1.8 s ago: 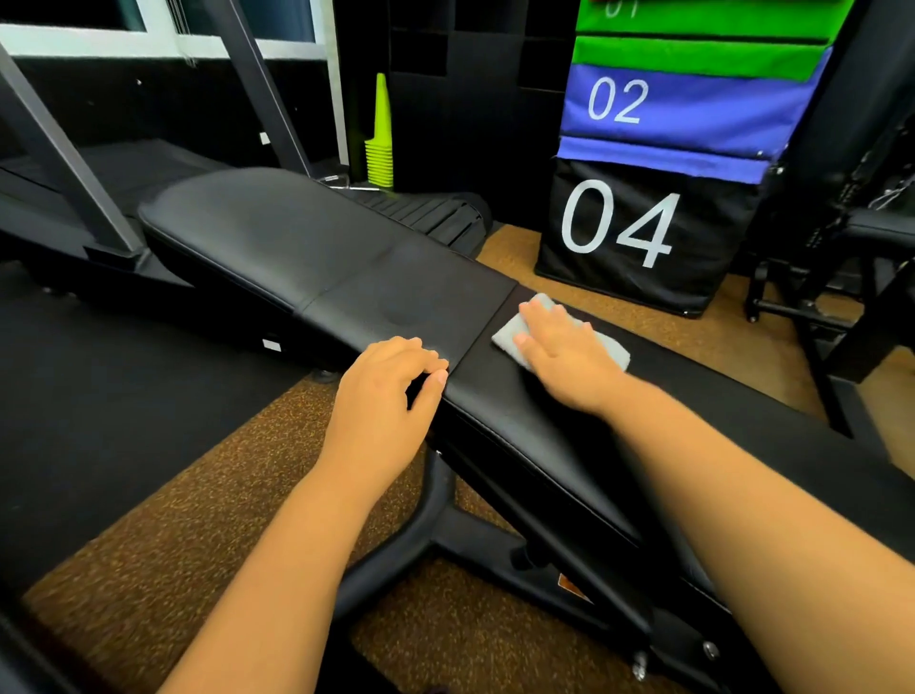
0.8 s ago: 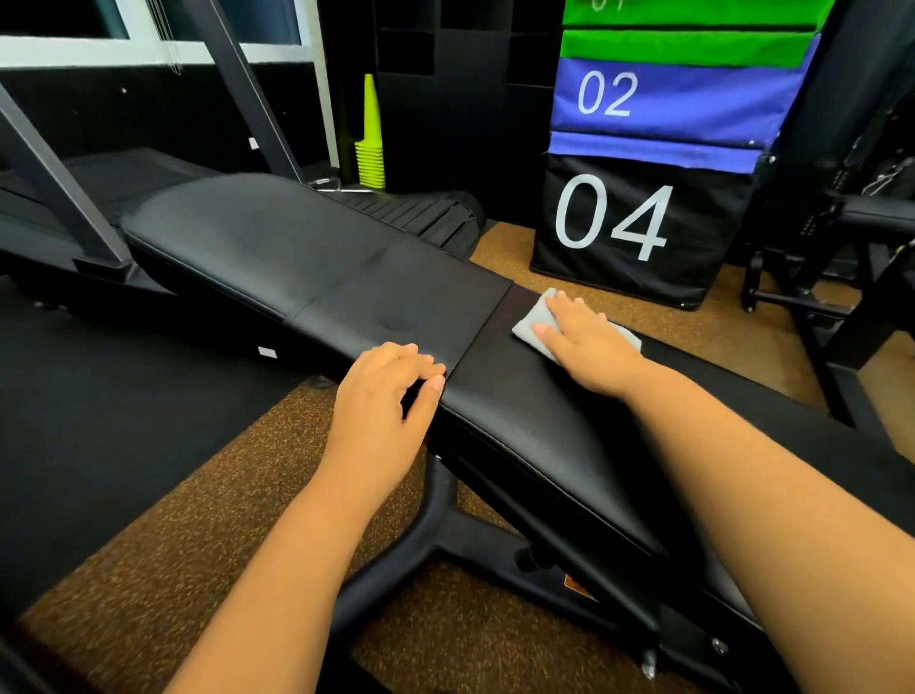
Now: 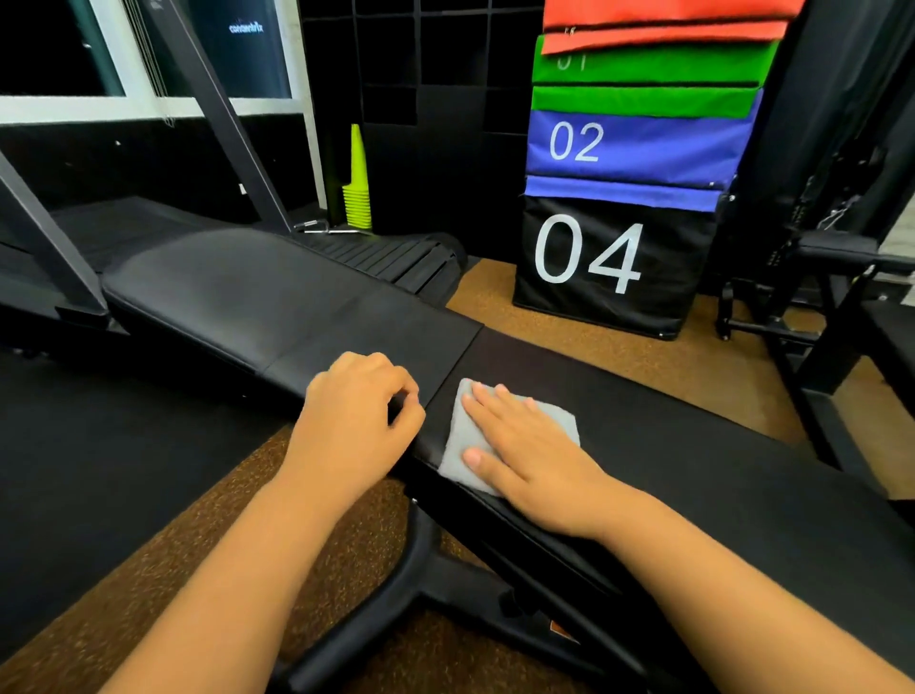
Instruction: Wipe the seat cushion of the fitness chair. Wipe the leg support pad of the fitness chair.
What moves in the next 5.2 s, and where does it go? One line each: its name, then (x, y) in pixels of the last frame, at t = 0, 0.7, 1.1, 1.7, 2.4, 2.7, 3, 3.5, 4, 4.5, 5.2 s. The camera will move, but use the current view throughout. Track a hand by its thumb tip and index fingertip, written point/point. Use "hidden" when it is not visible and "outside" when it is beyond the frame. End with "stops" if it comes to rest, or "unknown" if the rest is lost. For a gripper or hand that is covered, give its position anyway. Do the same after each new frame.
light grey cleaning cloth: (506, 436) (549, 372) (523, 363) (493, 338) (543, 383) (525, 391) (554, 378) (550, 386) (538, 358) (512, 347) (452, 322)
left hand: (412, 394)/(409, 405) (454, 375)/(450, 365) (451, 375)/(453, 359) (451, 376)/(451, 358) (449, 374)/(450, 357) (450, 373)/(449, 358) (447, 370)/(449, 355) (442, 369)/(449, 361) (442, 370)/(449, 362) (443, 369)/(449, 365) (424, 363)/(430, 341)
right hand: (470, 453)/(467, 391) (518, 369)/(521, 335) (494, 361)/(492, 330) (495, 326)/(500, 335) (521, 384)/(513, 350) (489, 394)/(492, 365) (519, 373)/(524, 368) (511, 382)/(515, 359) (503, 353)/(510, 332) (480, 341)/(485, 317) (423, 322)/(426, 295)

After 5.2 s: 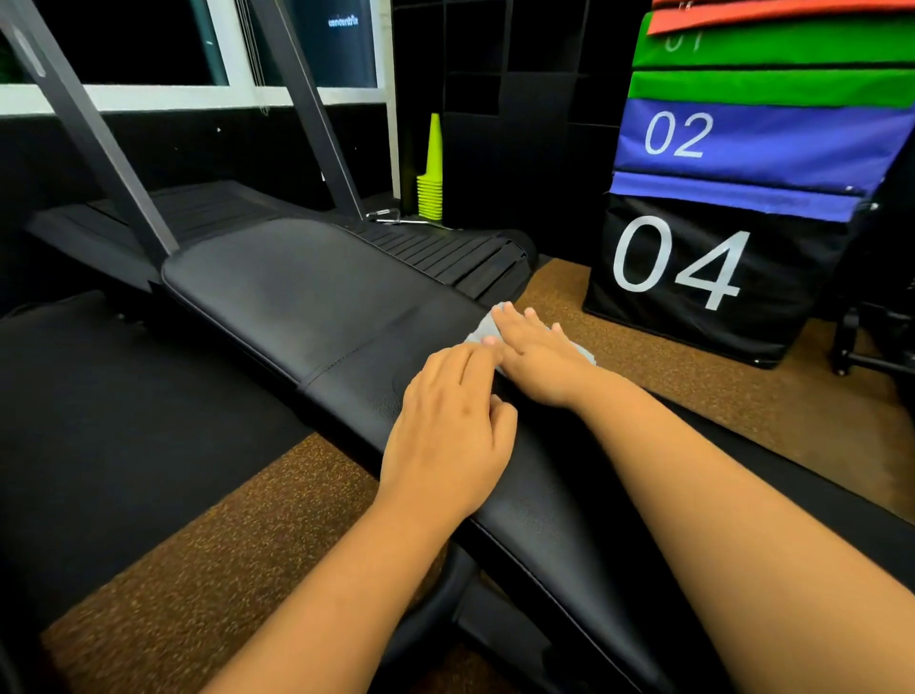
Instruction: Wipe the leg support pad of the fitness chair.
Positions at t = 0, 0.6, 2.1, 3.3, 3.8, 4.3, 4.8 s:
light grey cleaning cloth: (523, 342) (465, 352) (429, 379) (425, 439) (384, 396) (362, 384) (408, 411)
left hand: (488, 397)/(497, 370) (350, 383)/(313, 419) (342, 403)/(333, 417) (338, 402)/(332, 425) (276, 454)/(291, 445) (278, 455)/(302, 448) (307, 422)/(317, 437)
right hand: (489, 340)/(495, 307) (416, 359)/(422, 316) (390, 387)/(384, 337) (385, 490)/(377, 394) (336, 443)/(338, 356) (305, 415)/(315, 332) (361, 426)/(363, 357)

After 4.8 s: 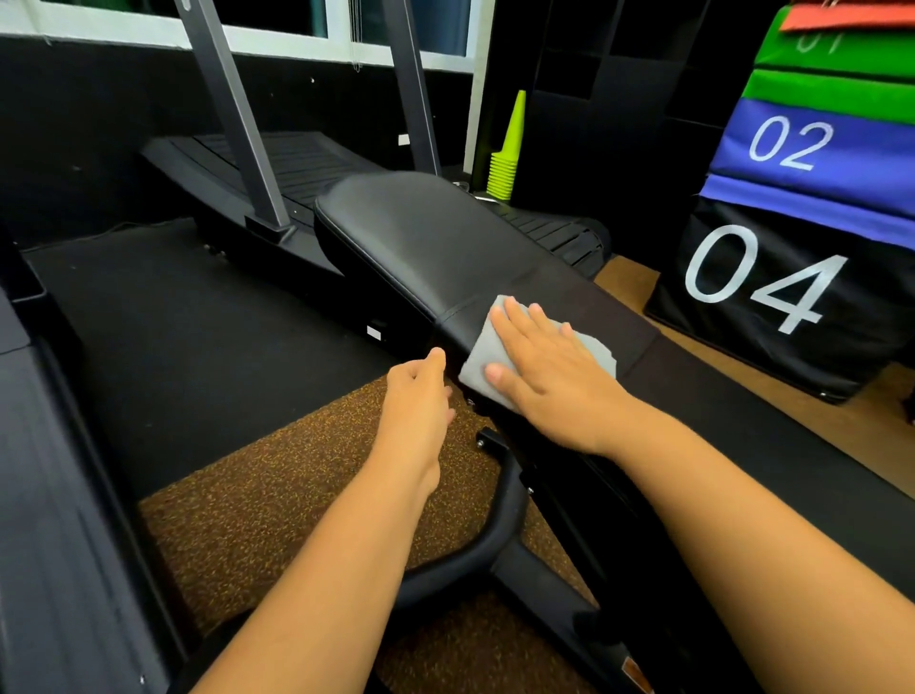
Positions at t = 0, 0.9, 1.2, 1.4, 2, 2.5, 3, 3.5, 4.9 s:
light grey cleaning cloth: (533, 358) (552, 308) (564, 352) (594, 317) (582, 299) (594, 316) (604, 308) (581, 285) (570, 275)
left hand: (437, 354)/(444, 367) (458, 322)/(429, 343) (469, 324)/(405, 285) (507, 337)/(503, 326) (505, 340)/(488, 321) (505, 339)/(488, 319) (500, 334)/(484, 315) (509, 345)/(486, 312) (519, 346)/(490, 296)
right hand: (492, 363)/(496, 303) (516, 306)/(522, 266) (532, 354)/(526, 303) (559, 309)/(566, 276) (546, 291)/(552, 269) (557, 307)/(563, 280) (570, 295)/(577, 270) (582, 271)/(586, 274) (582, 265)/(580, 278)

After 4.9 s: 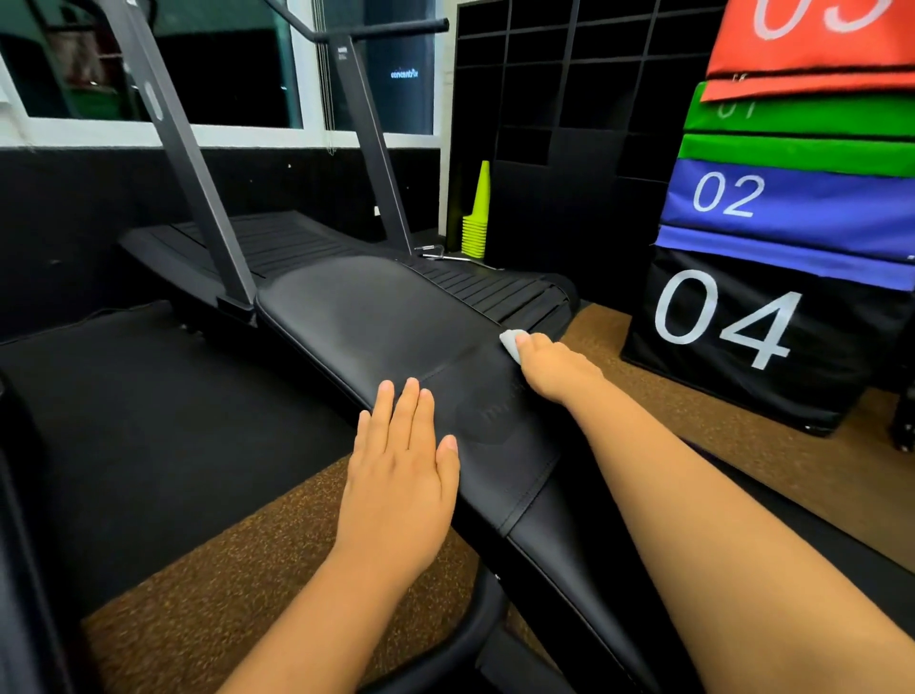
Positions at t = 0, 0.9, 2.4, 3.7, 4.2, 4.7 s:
light grey cleaning cloth: (516, 345) (503, 426) (347, 357) (351, 380) (348, 382) (332, 368)
left hand: (448, 436)/(424, 381) (439, 440)/(344, 449) (380, 357)/(341, 347) (368, 379)/(319, 396) (370, 374)/(318, 391) (346, 335)/(338, 375)
right hand: (524, 337)/(529, 346) (488, 430)/(466, 393) (450, 382)/(475, 354) (450, 384)/(474, 354) (430, 393)/(449, 383) (416, 468)/(434, 405)

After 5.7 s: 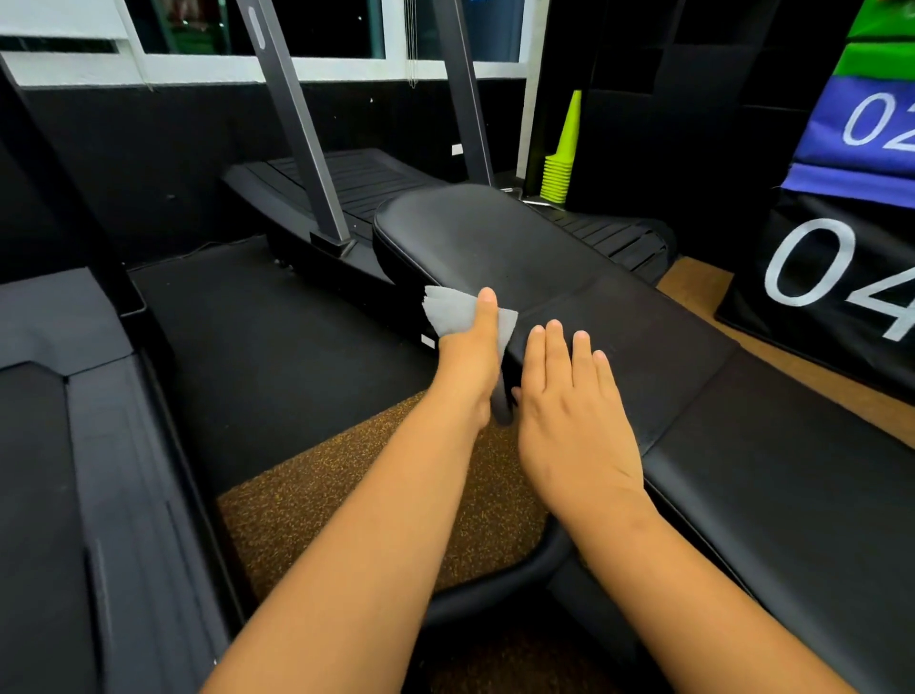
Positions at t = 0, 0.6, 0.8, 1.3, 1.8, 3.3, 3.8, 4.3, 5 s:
light grey cleaning cloth: (469, 323) (463, 312) (442, 294) (479, 342) (535, 355) (506, 283) (495, 269) (495, 273) (485, 274)
left hand: (487, 288)/(488, 328) (476, 281)/(455, 319) (452, 258)/(438, 301) (496, 351)/(468, 321) (608, 397)/(575, 310) (411, 254)/(389, 262) stops
right hand: (535, 391)/(553, 331) (534, 393)/(552, 331) (532, 391)/(553, 331) (560, 390)/(552, 328) (586, 335)/(569, 327) (469, 268)/(470, 234) (467, 261)/(459, 224) (466, 276)/(460, 235) (459, 281)/(453, 234)

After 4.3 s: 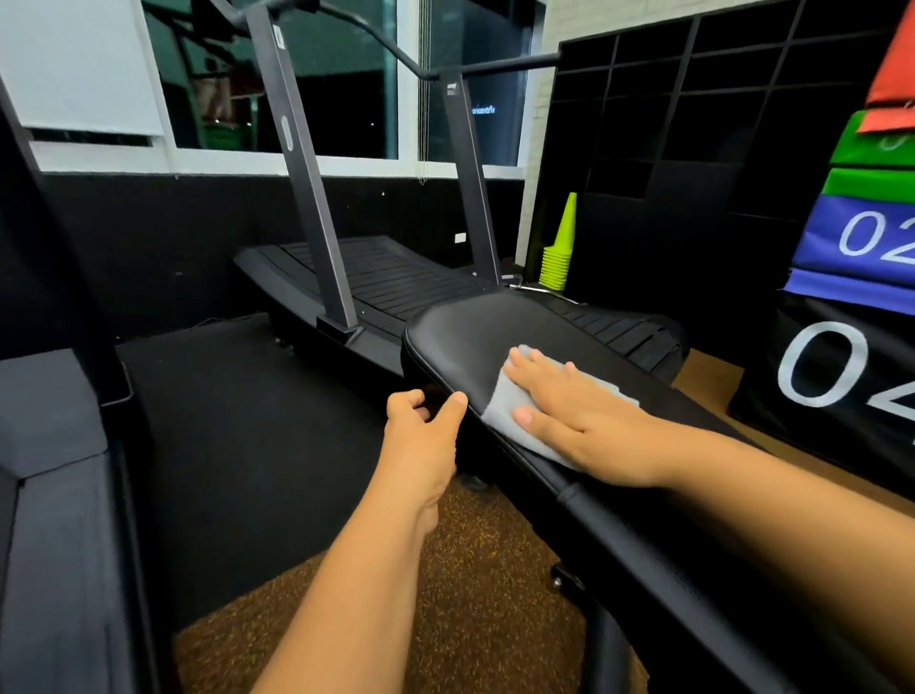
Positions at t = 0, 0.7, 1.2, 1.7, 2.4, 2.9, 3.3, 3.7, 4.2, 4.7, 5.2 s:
light grey cleaning cloth: (552, 408) (543, 412) (474, 322) (526, 385) (456, 367) (449, 359) (492, 409) (474, 383) (459, 381) (461, 410) (452, 376)
left hand: (457, 389)/(420, 384) (456, 387)/(422, 383) (454, 390)/(423, 384) (451, 391)/(422, 383) (422, 415)/(426, 411) (391, 470)/(404, 462) (487, 467)/(476, 466) (433, 460)/(422, 444) (489, 383)/(427, 368) (445, 405)/(422, 360) (444, 352)/(443, 328)
right hand: (520, 413)/(507, 360) (515, 423)/(501, 359) (448, 314)/(447, 289) (493, 385)/(478, 344) (424, 385)/(421, 321) (418, 392)/(409, 316) (460, 434)/(449, 354) (437, 400)/(435, 333) (532, 401)/(521, 360) (459, 378)/(438, 344) (468, 360)/(457, 327)

